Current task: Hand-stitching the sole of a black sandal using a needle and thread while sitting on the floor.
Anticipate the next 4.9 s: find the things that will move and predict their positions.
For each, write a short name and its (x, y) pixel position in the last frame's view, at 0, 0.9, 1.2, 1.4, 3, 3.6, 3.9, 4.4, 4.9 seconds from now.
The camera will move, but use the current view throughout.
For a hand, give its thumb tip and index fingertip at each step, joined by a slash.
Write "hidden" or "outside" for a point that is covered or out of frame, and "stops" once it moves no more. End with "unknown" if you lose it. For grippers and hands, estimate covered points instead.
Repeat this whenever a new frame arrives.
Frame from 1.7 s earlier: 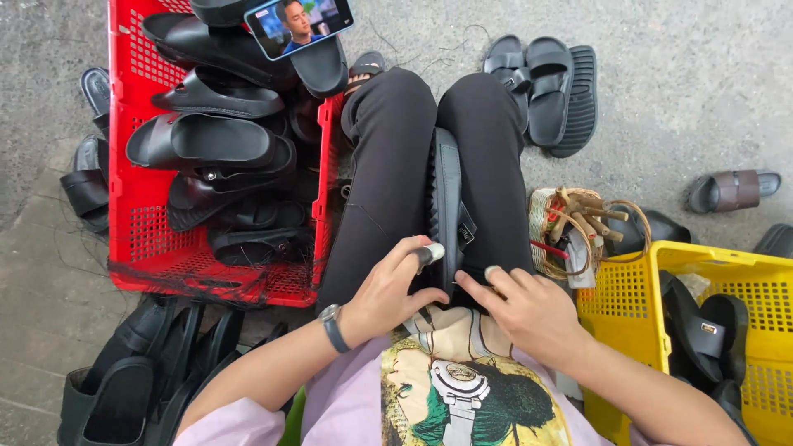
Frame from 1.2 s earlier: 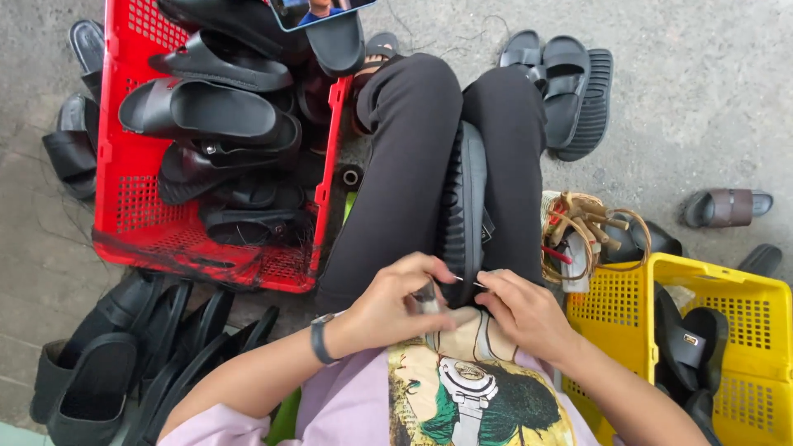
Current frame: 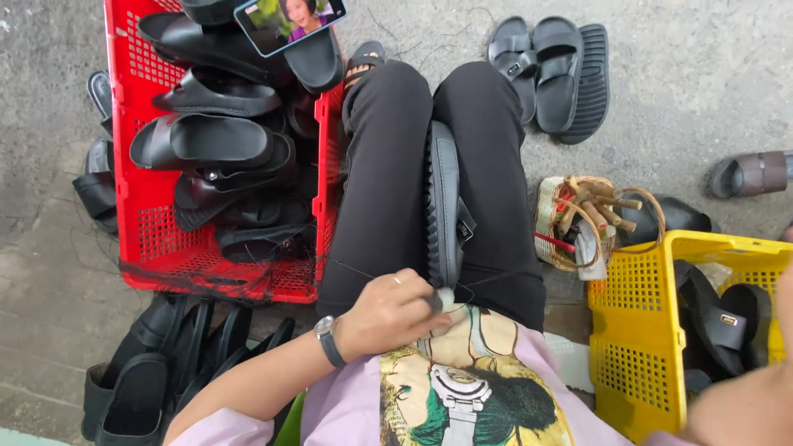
stitching awl needle: hidden (473, 270) (469, 272) hidden hidden (492, 274) (472, 263) (443, 260) (448, 263)
thin black thread: (486, 282) (405, 228) (359, 225) (361, 230) (500, 272) (446, 241) (406, 219) (361, 215) hidden
left hand: (450, 318)/(412, 313) (367, 172)/(357, 157) (438, 286)/(424, 245) (451, 283)/(435, 247) (444, 304)/(405, 296) (425, 134)/(448, 157) (369, 176)/(371, 162) (453, 270)/(424, 243) (421, 252)/(426, 248)

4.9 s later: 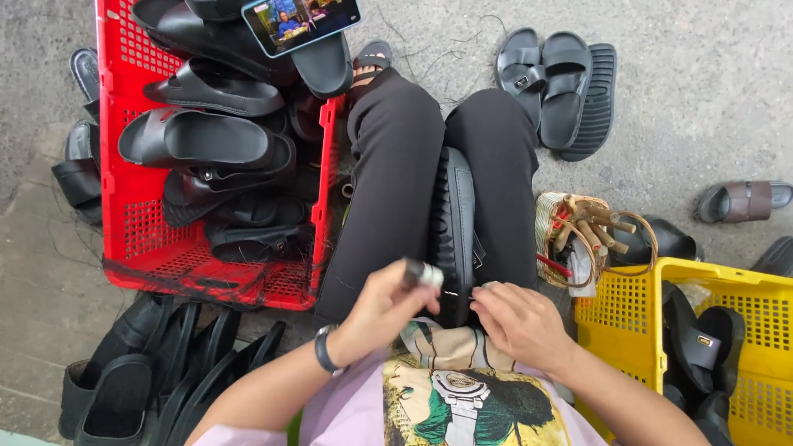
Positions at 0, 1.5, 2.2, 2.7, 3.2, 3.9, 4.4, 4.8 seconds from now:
black sandal with ridged sole: (452, 235) (457, 233) (456, 228) (453, 226) (454, 222) (458, 221) (463, 222) (458, 229)
stitching awl needle: (456, 295) hidden hidden (476, 289) hidden hidden (496, 291) (503, 306)
thin black thread: hidden (505, 297) hidden hidden hidden (374, 276) (383, 276) (505, 292)
left hand: (433, 289)/(438, 285) (454, 335)/(416, 321) (428, 146)/(430, 184) (453, 305)/(441, 264) (445, 321)/(450, 316) (479, 304)/(456, 312) (488, 301)/(479, 310) (455, 317)/(425, 319)
right hand: (476, 307)/(477, 295) (664, 200)/(646, 177) (479, 303)/(471, 291) (516, 301)/(470, 279) (479, 306)/(476, 285) (554, 318)/(513, 304) (513, 302)/(503, 290) (588, 322)/(586, 304)

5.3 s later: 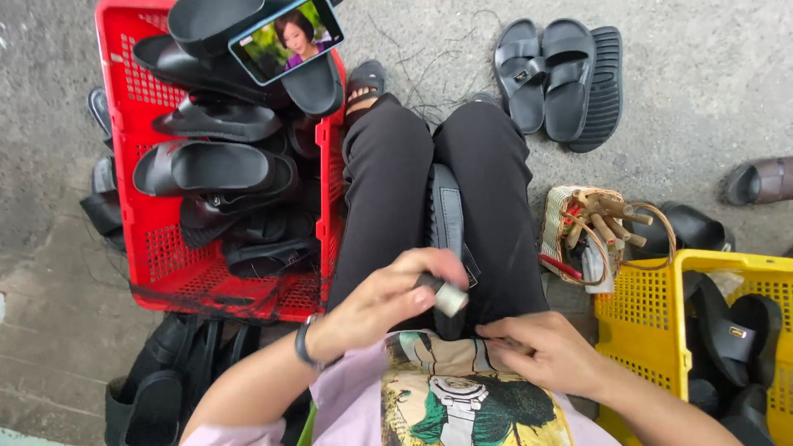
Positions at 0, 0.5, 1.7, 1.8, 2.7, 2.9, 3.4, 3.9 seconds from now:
black sandal with ridged sole: (447, 235) (441, 243) (442, 248) (444, 247) (455, 263) (455, 260) (459, 261) (449, 256)
stitching awl needle: (508, 343) (471, 302) (452, 296) (452, 297) (460, 311) (465, 315) (478, 325) hidden
thin black thread: (457, 294) (406, 275) (489, 272) (493, 272) (501, 285) (464, 294) (373, 314) hidden
left hand: (431, 291)/(421, 319) (374, 228)/(365, 207) (430, 303)/(417, 293) (437, 318)/(422, 288) (443, 323)/(436, 307) (452, 331)/(430, 306) (459, 348)/(440, 358) (452, 342)/(417, 307)
right hand: (492, 344)/(478, 323) (501, 309)/(466, 292) (468, 317)/(467, 297) (472, 317)/(467, 298) (475, 327)/(473, 311) (504, 324)/(478, 307) (511, 333)/(494, 323) (610, 294)/(592, 267)

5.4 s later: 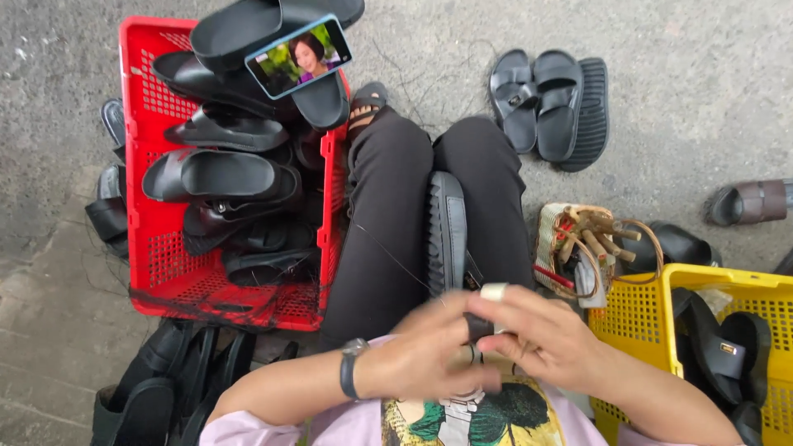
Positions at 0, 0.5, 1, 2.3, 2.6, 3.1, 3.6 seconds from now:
black sandal with ridged sole: (447, 245) (447, 253) (450, 250) (452, 246) (449, 249) (448, 222) (448, 233)
stitching awl needle: hidden (468, 304) (446, 296) (478, 305) (717, 190) (517, 325) (474, 290)
thin black thread: (394, 258) hidden hidden (374, 293) (501, 296) hidden hidden
left hand: (497, 378)/(495, 340) (455, 335)/(437, 270) (457, 318)/(435, 275) (464, 327)/(449, 329) (459, 336)/(420, 319) (438, 240)/(461, 255) (417, 253)/(412, 214)
right hand: (492, 353)/(477, 302) (497, 314)/(468, 297) (480, 308)/(466, 297) (508, 315)/(489, 301) (685, 256)/(671, 262) (495, 319)/(477, 311) (502, 297)/(467, 281)

